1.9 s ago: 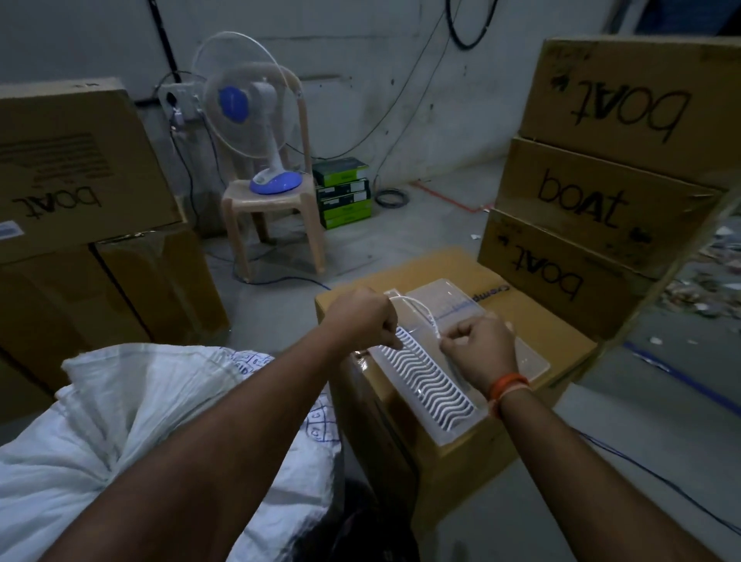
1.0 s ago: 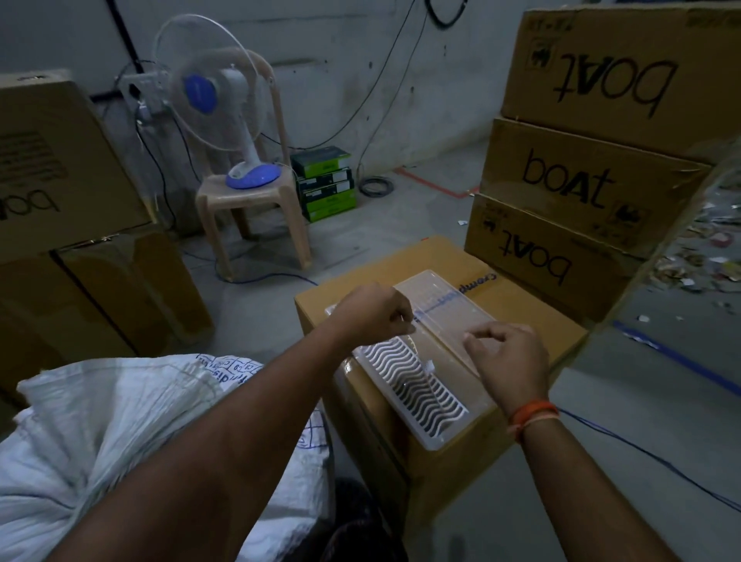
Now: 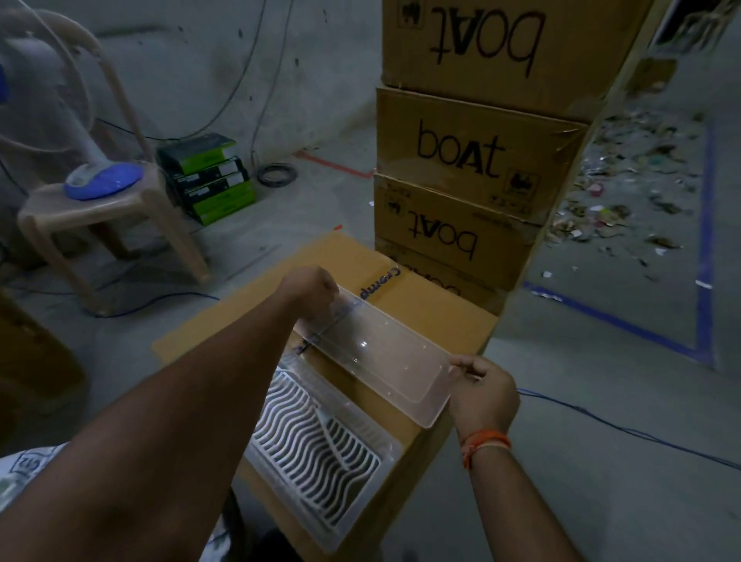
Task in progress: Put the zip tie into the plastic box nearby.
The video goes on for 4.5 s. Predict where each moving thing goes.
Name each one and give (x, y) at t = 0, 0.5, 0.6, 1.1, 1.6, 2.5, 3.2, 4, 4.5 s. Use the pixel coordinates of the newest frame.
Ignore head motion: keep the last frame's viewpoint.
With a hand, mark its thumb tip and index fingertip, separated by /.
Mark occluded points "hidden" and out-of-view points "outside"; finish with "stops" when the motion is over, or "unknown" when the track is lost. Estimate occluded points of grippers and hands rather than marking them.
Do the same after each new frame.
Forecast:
translucent plastic box lid: (376, 355) (370, 346) (357, 344) (338, 363) (305, 397) (309, 401) (319, 402) (321, 393) (323, 392)
left hand: (328, 295)/(335, 296) (296, 259)/(276, 258) (284, 278)/(270, 269) (241, 336)/(234, 314) (180, 354)/(191, 338) (201, 356)/(204, 338) (237, 328)/(249, 324) (204, 359)/(217, 346) (204, 359)/(216, 347)
right hand: (452, 368)/(448, 359) (441, 372)/(446, 350) (432, 391)/(433, 371) (405, 454)/(414, 438) (336, 502)/(348, 473) (354, 489)/(369, 464) (370, 438)/(364, 436) (347, 476)/(351, 458) (341, 478)/(339, 472)

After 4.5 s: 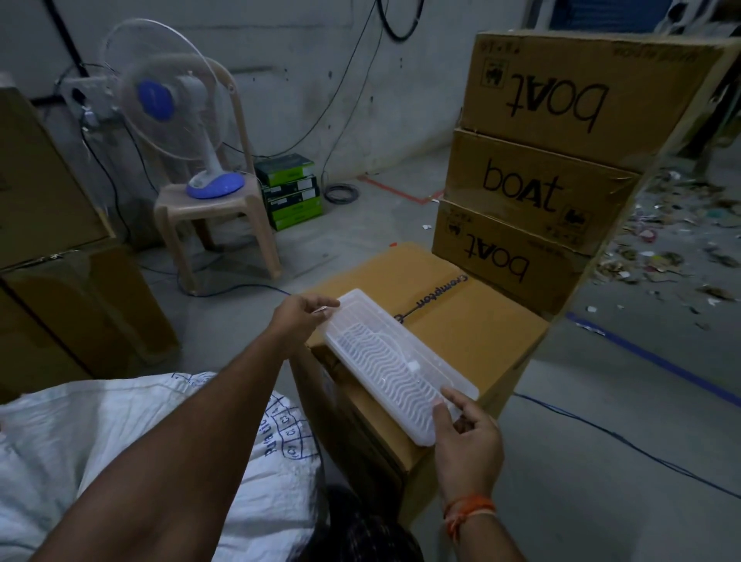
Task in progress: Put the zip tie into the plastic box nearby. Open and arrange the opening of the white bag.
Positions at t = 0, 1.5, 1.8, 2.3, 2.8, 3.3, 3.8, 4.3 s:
translucent plastic box lid: (397, 363) (391, 330) stops
large white woven bag: (156, 475) (139, 543) (150, 528) (138, 539) outside outside outside outside
left hand: (327, 315)/(335, 308) outside (28, 537)/(49, 525) outside outside outside outside outside
right hand: (433, 400)/(436, 390) (80, 561)/(77, 532) (61, 495)/(92, 465) (106, 548)/(111, 504) outside outside outside (188, 551)/(177, 549)

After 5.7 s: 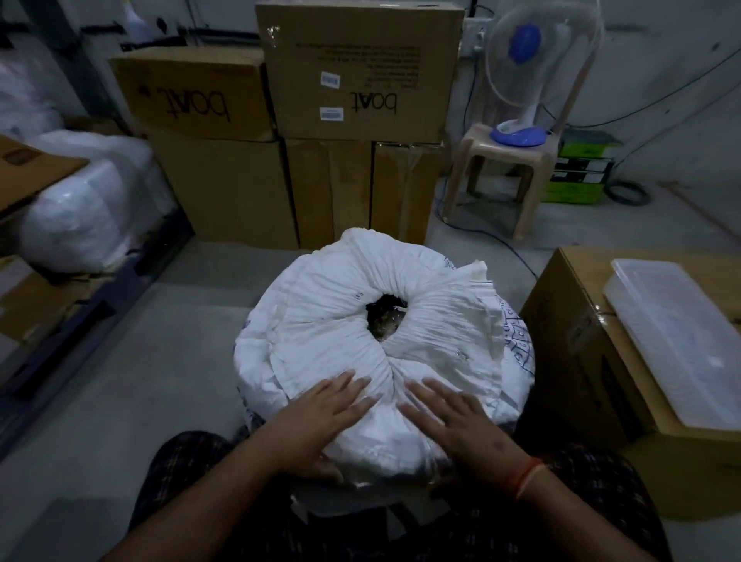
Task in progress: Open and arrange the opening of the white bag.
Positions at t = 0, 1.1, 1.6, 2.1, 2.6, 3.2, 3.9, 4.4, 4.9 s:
large white woven bag: (384, 353) (384, 355) (383, 352) (390, 336) (393, 330) (383, 335) (386, 352) (393, 360) (389, 360)
left hand: (346, 460)/(372, 393) (308, 419)/(324, 389) (321, 298)/(323, 286) (343, 274)/(350, 260) (322, 268)/(330, 256) (308, 298)/(298, 293) (303, 346)/(316, 324) (262, 307)/(262, 314) (278, 331)/(275, 308)
right hand: (433, 450)/(404, 405) (363, 465)/(355, 425) (425, 298)/(419, 293) (435, 293)/(427, 279) (465, 261)/(486, 272) (473, 314)/(479, 304) (470, 347)/(464, 322) (508, 370)/(502, 353) (490, 365)/(507, 339)

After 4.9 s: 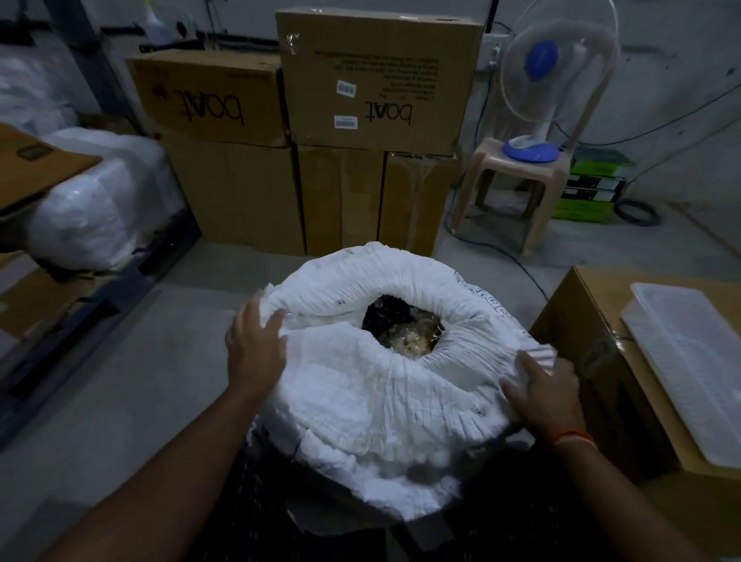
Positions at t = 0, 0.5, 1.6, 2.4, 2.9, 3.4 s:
large white woven bag: (397, 377) (397, 375) (389, 378) (397, 365) (398, 362) (398, 352)
left hand: (283, 341)/(282, 318) (332, 430)/(366, 373) (274, 446)/(306, 439) (326, 291)/(335, 281) (337, 283)/(343, 281) (353, 276)/(354, 259)
right hand: (501, 387)/(519, 361) (479, 430)/(472, 382) (418, 502)/(389, 483) (466, 299)/(462, 298) (461, 315)/(455, 306) (477, 297)/(477, 289)

